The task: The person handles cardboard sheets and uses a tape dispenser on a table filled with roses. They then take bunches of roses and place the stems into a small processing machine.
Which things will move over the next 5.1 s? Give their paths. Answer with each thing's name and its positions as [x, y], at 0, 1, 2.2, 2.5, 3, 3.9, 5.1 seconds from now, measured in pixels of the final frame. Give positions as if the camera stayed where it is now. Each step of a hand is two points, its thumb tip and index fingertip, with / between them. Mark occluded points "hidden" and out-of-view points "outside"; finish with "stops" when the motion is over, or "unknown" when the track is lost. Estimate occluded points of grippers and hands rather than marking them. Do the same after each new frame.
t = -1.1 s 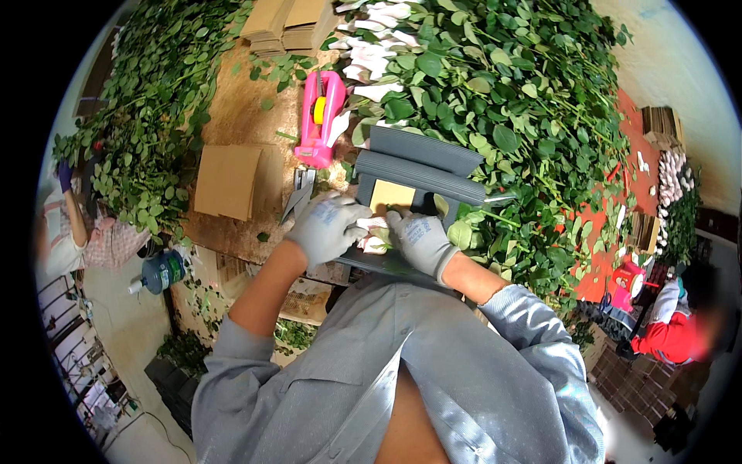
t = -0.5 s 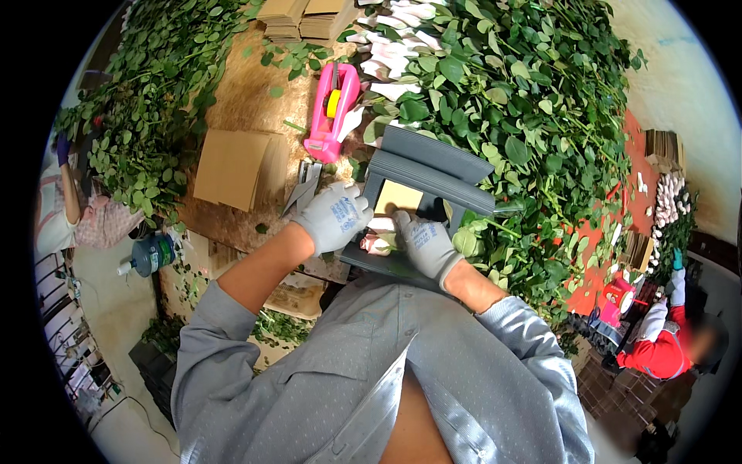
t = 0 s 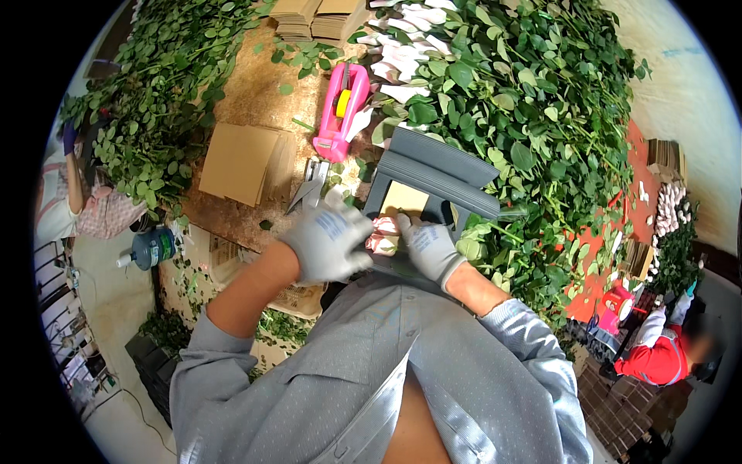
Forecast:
leafy long-stemmed rose: hidden hidden outside [501, 3] [505, 31] [463, 240] [449, 243]
white mesh bud sleeve: hidden hidden outside outside [370, 16] [395, 205] [386, 210]
left hand: [362, 255]/[363, 228] [373, 260]/[386, 238] [380, 260]/[388, 238] [377, 248]/[386, 230] [371, 244]/[379, 228] [375, 263]/[386, 242] [382, 271]/[395, 244]
right hand: [406, 233]/[405, 227] [398, 228]/[393, 212] outside [487, 20]/outside [513, 45]/[506, 27] [498, 265]/[498, 251] [410, 219]/[405, 208]

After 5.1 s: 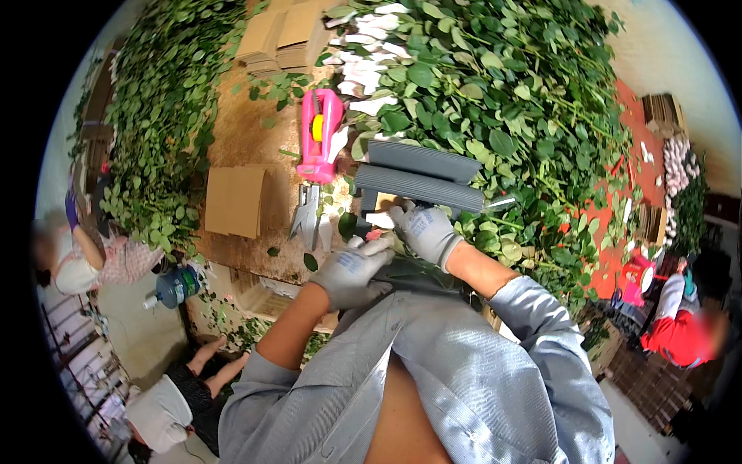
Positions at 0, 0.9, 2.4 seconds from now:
white mesh bud sleeve: [380, 219] [356, 215] hidden
left hand: [381, 279]/[390, 252] [337, 219]/[333, 211] [373, 265]/[383, 243]
right hand: [404, 225]/[398, 215] [403, 223]/[397, 210] outside

